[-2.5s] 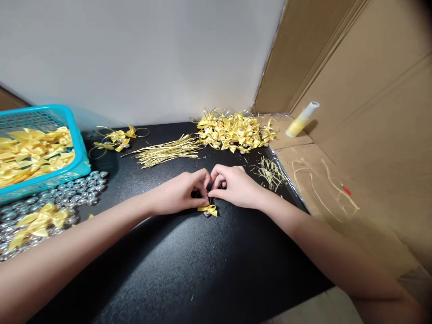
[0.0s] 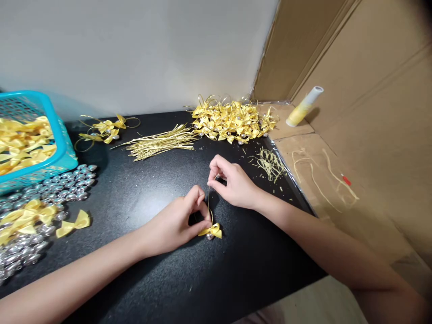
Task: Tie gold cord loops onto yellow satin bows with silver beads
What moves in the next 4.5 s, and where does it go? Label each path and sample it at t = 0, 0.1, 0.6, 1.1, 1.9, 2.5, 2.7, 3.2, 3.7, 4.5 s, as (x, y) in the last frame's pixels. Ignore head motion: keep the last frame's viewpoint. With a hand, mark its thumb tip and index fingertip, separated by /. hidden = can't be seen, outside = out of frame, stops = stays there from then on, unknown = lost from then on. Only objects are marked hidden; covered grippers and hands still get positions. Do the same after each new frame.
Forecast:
yellow satin bow with silver bead: (211, 231) (210, 232) (215, 216) (214, 212) (212, 207) (211, 208) (211, 208) (211, 208) (211, 208) (207, 198)
gold cord strand: (209, 198) (209, 197) (205, 193) (201, 176) (203, 177) (202, 178) (202, 178) (201, 177) (188, 165) (180, 166)
pink thread snips: hidden hidden hidden (224, 175) (232, 193) (227, 197) (227, 197) (229, 189) (245, 168) (242, 171)
left hand: (211, 221)/(199, 214) (211, 221)/(198, 214) (209, 202)/(204, 194) (211, 195)/(208, 205) (206, 187)/(206, 202) (206, 186)/(206, 202) (206, 187)/(206, 203) (202, 181)/(203, 198) (174, 175)/(159, 183) (184, 191)/(181, 196)
right hand: (210, 182)/(217, 177) (211, 182)/(219, 176) (204, 174)/(204, 174) (218, 168)/(223, 163) (234, 194)/(240, 199) (226, 198)/(238, 203) (225, 198)/(237, 203) (230, 189)/(235, 191) (245, 170)/(245, 166) (214, 188)/(213, 197)

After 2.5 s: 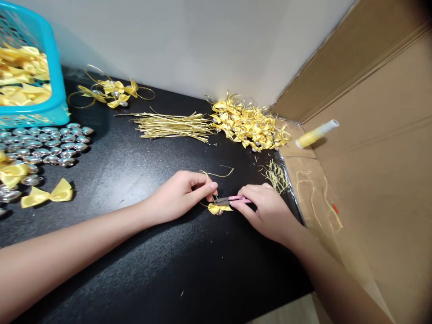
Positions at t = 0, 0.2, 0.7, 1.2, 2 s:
yellow satin bow with silver bead: (219, 209) (219, 209) (219, 208) (219, 208) (224, 199)
gold cord strand: (216, 176) (216, 175) (216, 174) (202, 158) (199, 158)
pink thread snips: (232, 200) (232, 200) (235, 192) (251, 175) (262, 179)
left hand: (219, 185)/(213, 201) (218, 186)/(213, 202) (218, 179)/(211, 196) (186, 164)/(165, 169) (197, 185)/(190, 189)
right hand: (232, 202)/(243, 208) (232, 201)/(241, 208) (238, 193)/(241, 195) (253, 177)/(252, 173) (229, 189)/(227, 198)

